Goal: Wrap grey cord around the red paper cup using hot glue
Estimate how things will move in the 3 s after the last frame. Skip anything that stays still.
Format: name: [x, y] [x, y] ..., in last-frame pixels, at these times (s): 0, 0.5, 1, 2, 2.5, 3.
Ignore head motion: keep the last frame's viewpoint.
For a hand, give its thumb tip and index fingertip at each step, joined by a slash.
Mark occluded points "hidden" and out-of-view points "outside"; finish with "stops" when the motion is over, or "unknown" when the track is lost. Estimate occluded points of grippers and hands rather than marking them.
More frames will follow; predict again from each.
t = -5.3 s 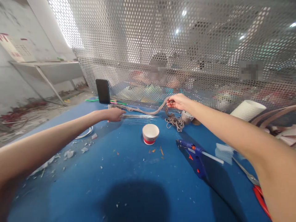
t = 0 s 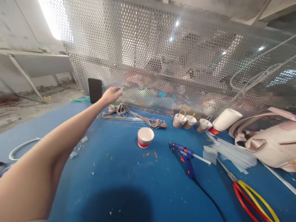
single grey cord strand: hidden hidden hidden outside [215, 219] outside
left hand: [121, 94]/[121, 91] [107, 88]/[113, 90] [62, 161]/[73, 158] [97, 161]/[104, 152] [88, 168]/[93, 161] [89, 172]/[93, 166]

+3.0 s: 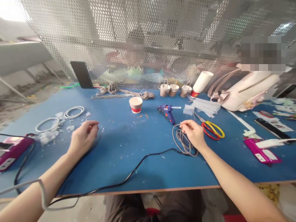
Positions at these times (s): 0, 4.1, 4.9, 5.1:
single grey cord strand: [183, 141] [156, 136] [169, 138] [170, 133]
left hand: [97, 127]/[98, 125] [157, 142]/[159, 142] [151, 127]/[151, 134] [138, 122]/[137, 127]
right hand: [183, 125]/[182, 125] [160, 138]/[156, 138] [167, 122]/[164, 121] [174, 121]/[170, 121]

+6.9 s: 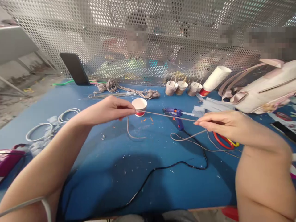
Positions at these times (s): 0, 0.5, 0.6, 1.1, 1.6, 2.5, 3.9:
red paper cup: [140, 107] [140, 107] [140, 107] [140, 107] [140, 107] [141, 108] [154, 119]
single grey cord strand: [180, 119] [195, 149] [196, 151] [178, 148] [199, 150] [174, 149] [171, 145]
left hand: [135, 114]/[135, 117] [139, 120]/[139, 124] [152, 133]/[152, 137] [148, 131]/[149, 136] [156, 141]/[158, 144] [140, 108]/[142, 108] [152, 119]/[149, 120]

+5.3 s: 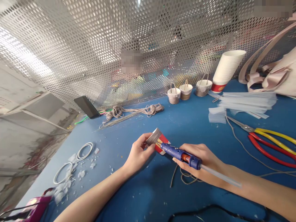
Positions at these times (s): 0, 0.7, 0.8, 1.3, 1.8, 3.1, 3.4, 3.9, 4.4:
blue hot glue gun: [180, 155] [180, 156] [181, 154] [181, 157] [182, 155] [187, 137] [187, 117] [182, 119] [180, 121]
single grey cord strand: [187, 178] [187, 178] [187, 178] [187, 178] [187, 178] [187, 178] [187, 178] [187, 178] [218, 164]
right hand: [178, 159]/[180, 160] [178, 159]/[181, 160] [178, 158]/[181, 160] [178, 158]/[181, 160] [178, 158]/[181, 160] [181, 141]/[188, 150] [179, 120]/[180, 123] [183, 125]/[185, 120] [180, 177]/[178, 177]

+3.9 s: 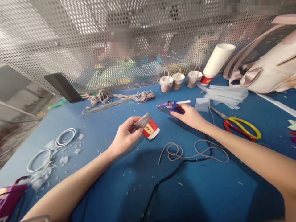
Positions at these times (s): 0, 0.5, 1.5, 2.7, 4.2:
red paper cup: [148, 126] [149, 126] [151, 135] stops
single grey cord strand: [185, 155] [200, 143] [172, 158] [174, 160] [173, 160]
left hand: [144, 129]/[145, 122] [145, 129]/[146, 122] [147, 133]/[151, 129] [151, 130]/[150, 131] [146, 134]/[147, 136]
right hand: [173, 113]/[174, 109] [166, 157]/[165, 157] [156, 127]/[153, 130] [153, 130]/[149, 132] [154, 130]/[151, 132]

